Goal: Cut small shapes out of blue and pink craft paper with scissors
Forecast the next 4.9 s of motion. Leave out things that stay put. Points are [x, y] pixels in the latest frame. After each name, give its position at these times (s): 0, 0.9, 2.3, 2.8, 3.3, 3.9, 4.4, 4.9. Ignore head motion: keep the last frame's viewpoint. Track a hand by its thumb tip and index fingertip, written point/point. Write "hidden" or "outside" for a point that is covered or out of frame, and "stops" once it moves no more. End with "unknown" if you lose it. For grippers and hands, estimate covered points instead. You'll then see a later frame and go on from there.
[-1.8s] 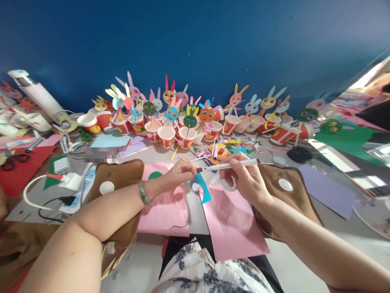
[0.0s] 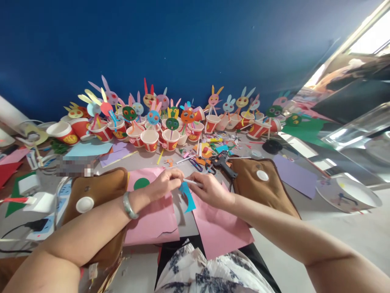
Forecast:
white marker pen: [190, 181] [190, 161] [187, 164] stops
small piece of blue craft paper: [188, 196] [190, 174] [190, 181] [190, 215] [187, 219] stops
black-handled scissors: [207, 165] [216, 163] [224, 148] [220, 147] [215, 150] [218, 141] [266, 141] [214, 179]
pink paper sheet with a notched edge: [220, 222] [220, 222] [220, 222] [213, 228] [210, 229] [209, 226] stops
black hot glue gun: [224, 164] [224, 164] [204, 161] [211, 156] [209, 157] [213, 155] [209, 148] [209, 148]
left hand: [179, 184]/[178, 187] [175, 172]/[177, 173] [178, 176]/[178, 179] [184, 201]/[189, 203] [182, 203]/[180, 208] [182, 203]/[185, 208] [182, 203]/[186, 208] [183, 200]/[184, 204]
right hand: [186, 182]/[188, 186] [225, 167]/[223, 169] [220, 143]/[220, 147] [223, 147]/[226, 145] [216, 154]/[217, 148] [222, 146]/[224, 137] [244, 157]/[253, 138] [216, 187]/[208, 173]

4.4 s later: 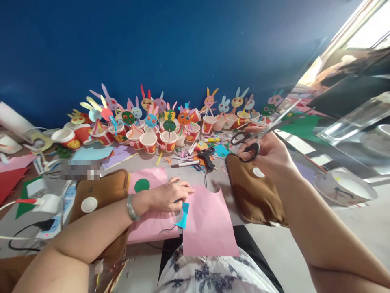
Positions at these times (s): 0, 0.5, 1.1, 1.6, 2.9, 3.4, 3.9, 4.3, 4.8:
small piece of blue craft paper: [184, 215] [184, 214] [181, 205] [187, 187] [172, 153] [181, 164] [182, 165] [182, 166] [176, 158]
black-handled scissors: [256, 139] [211, 177] [208, 159] [197, 156] [193, 176] [193, 176] [193, 175] [193, 174] [194, 168]
pink paper sheet with a notched edge: [208, 221] [207, 219] [207, 202] [201, 196] stops
left hand: [180, 201]/[185, 206] [182, 199]/[182, 202] [181, 193]/[183, 191] [178, 178]/[181, 180] [169, 157]/[165, 160] [178, 167]/[173, 170] [179, 169]/[175, 172] [178, 167]/[175, 173] [174, 164]/[173, 163]
right hand: [236, 154]/[244, 137] [213, 184]/[205, 172] [203, 159]/[202, 152] [196, 163]/[192, 159] [188, 181]/[193, 179] [186, 182]/[196, 181] [185, 182]/[195, 182] [186, 182]/[195, 182] [188, 177]/[195, 178]

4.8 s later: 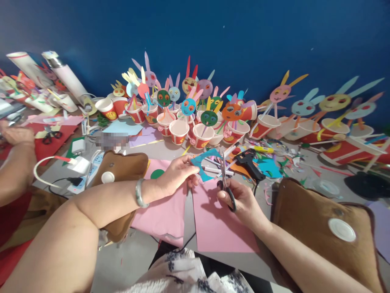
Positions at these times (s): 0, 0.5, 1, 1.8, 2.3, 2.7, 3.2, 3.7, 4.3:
small piece of blue craft paper: [205, 161] [205, 159] [210, 173] [211, 176] [211, 177] [210, 177] [208, 179] [207, 179] [203, 178]
black-handled scissors: [225, 182] [223, 185] [219, 190] [220, 194] stops
left hand: [201, 169]/[199, 167] [200, 164]/[194, 166] [204, 175]/[196, 177] [207, 180]/[200, 181] [208, 181]/[200, 183] [209, 180]/[203, 181] [209, 175]/[202, 180] [208, 175]/[202, 179] [204, 175]/[199, 179]
right hand: [214, 191]/[222, 194] [212, 194]/[221, 194] [206, 198]/[219, 197] [206, 199]/[216, 198] [206, 199]/[215, 199] [207, 199]/[217, 200] [207, 199]/[220, 201] [207, 200]/[223, 202] [208, 200]/[223, 202]

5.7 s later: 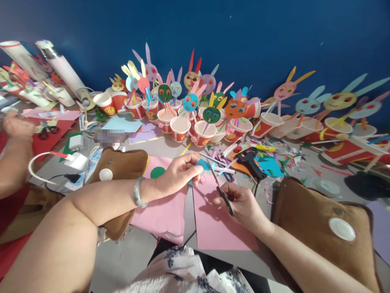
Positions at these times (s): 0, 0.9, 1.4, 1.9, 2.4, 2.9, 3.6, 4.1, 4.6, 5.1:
left hand: [206, 166]/[198, 171] [203, 168]/[199, 170] [203, 169]/[198, 172] [204, 169]/[200, 173] [210, 174]/[205, 170] [215, 179]/[205, 180] [213, 174]/[202, 179] [211, 171]/[198, 180] [211, 177]/[204, 178] [209, 177]/[206, 174]

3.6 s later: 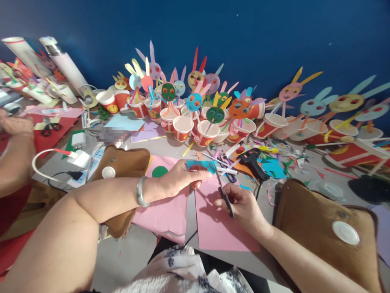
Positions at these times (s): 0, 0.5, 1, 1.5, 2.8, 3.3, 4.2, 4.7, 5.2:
left hand: [217, 175]/[206, 179] [215, 171]/[201, 180] [215, 177]/[207, 178] [213, 177]/[209, 175] [211, 173]/[200, 182] stops

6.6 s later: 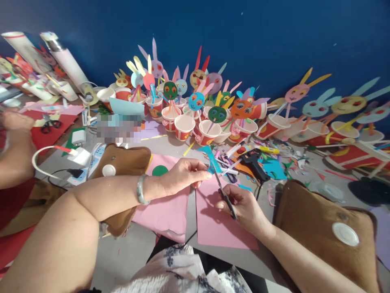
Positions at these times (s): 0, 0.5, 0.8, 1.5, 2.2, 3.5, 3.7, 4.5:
small piece of blue craft paper: [210, 158] [215, 159] [219, 160] [222, 160] [227, 166] [225, 169] [224, 177] [224, 177]
black-handled scissors: [223, 194] [223, 194] [223, 194] [223, 194] [223, 194] [222, 193] [223, 193] [232, 180]
left hand: [213, 175]/[204, 180] [211, 174]/[204, 177] [209, 173]/[204, 174] [211, 173]/[206, 174] [209, 171]/[204, 172] [207, 169]/[203, 173] [204, 169]/[202, 172] [187, 191]/[183, 193]
right hand: [212, 199]/[227, 204] [212, 199]/[229, 204] [212, 199]/[229, 204] [211, 200]/[228, 204] [211, 200]/[229, 205] [212, 200]/[229, 205] [212, 199]/[231, 205] [235, 184]/[233, 176]

